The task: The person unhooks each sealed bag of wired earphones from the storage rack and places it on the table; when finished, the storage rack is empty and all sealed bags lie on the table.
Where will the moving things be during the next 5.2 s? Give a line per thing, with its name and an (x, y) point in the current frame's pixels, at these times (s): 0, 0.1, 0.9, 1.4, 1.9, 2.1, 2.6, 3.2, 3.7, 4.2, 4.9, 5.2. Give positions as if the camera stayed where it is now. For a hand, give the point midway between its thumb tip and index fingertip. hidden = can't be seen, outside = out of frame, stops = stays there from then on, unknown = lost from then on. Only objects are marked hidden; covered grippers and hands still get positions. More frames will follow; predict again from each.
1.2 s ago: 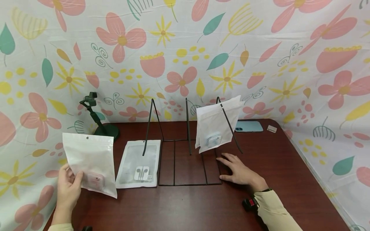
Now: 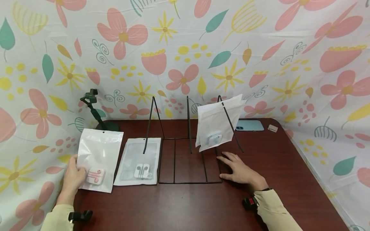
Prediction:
white bag of pink earphones: (99, 160) (99, 161) (96, 168) (97, 170) (98, 170) (98, 171) (97, 171) (97, 172) (97, 172) (94, 173) stops
left hand: (85, 162) (84, 162) (83, 168) (85, 170) (86, 172) (86, 174) (86, 177) (86, 179) (86, 177) (110, 158) (142, 156) (150, 157)

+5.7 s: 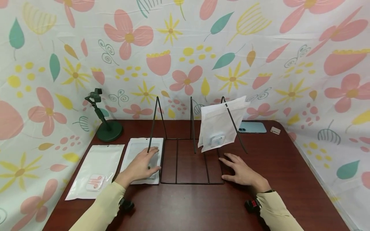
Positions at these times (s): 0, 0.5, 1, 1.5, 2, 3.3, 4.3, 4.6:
left hand: (166, 158) (180, 163) (184, 167) (185, 168) unknown
right hand: (227, 167) (227, 167) (227, 167) (234, 159) (243, 148) (244, 125) stops

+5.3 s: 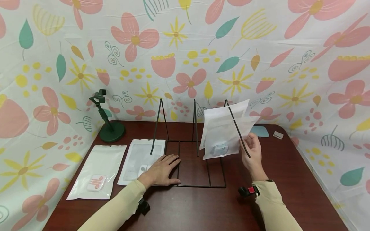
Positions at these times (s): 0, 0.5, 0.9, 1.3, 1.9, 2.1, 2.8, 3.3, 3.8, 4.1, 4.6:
white bag of blue earphones: (226, 137) (228, 140) (230, 144) (231, 145) (233, 149) (233, 150) (235, 153) (237, 156) (238, 159) (239, 162) (241, 166)
right hand: (248, 137) (250, 140) (252, 142) (254, 144) (256, 148) (256, 149) (258, 152) (260, 155) (261, 158) (262, 161) (264, 164)

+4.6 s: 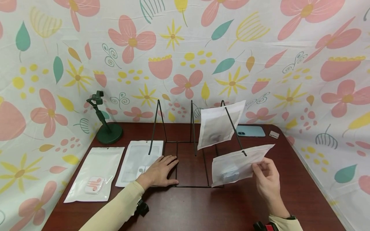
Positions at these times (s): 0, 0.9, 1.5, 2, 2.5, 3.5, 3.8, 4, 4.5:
white bag of blue earphones: (238, 165) (244, 174) (249, 175) (253, 175) (255, 172) (247, 161) (244, 164) stops
right hand: (260, 163) (267, 170) (272, 173) (275, 174) (278, 173) (268, 163) (267, 165) stops

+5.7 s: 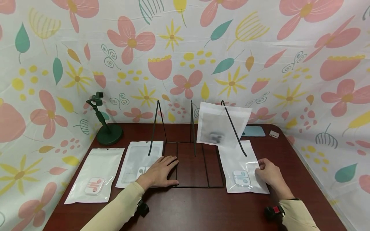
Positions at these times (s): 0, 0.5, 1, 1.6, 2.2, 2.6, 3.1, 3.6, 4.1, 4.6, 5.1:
white bag of black earphones: (222, 125) (222, 125) (222, 125) (222, 125) (222, 125) (222, 125) (222, 125) (221, 125) (222, 127) (224, 130) (226, 134)
right hand: (266, 167) (265, 168) (266, 165) (258, 146) (254, 136) (251, 131) (246, 127) (244, 125) (245, 126) (247, 129) (250, 132)

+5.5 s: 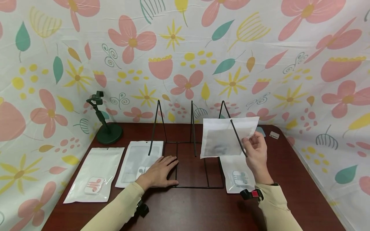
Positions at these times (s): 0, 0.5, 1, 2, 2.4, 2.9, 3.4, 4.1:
white bag of black earphones: (228, 137) (229, 141) (230, 143) (232, 149) (234, 153) (237, 160) (241, 167) (246, 172)
right hand: (251, 135) (253, 139) (254, 141) (258, 148) (261, 152) (264, 157) (268, 162) (273, 167)

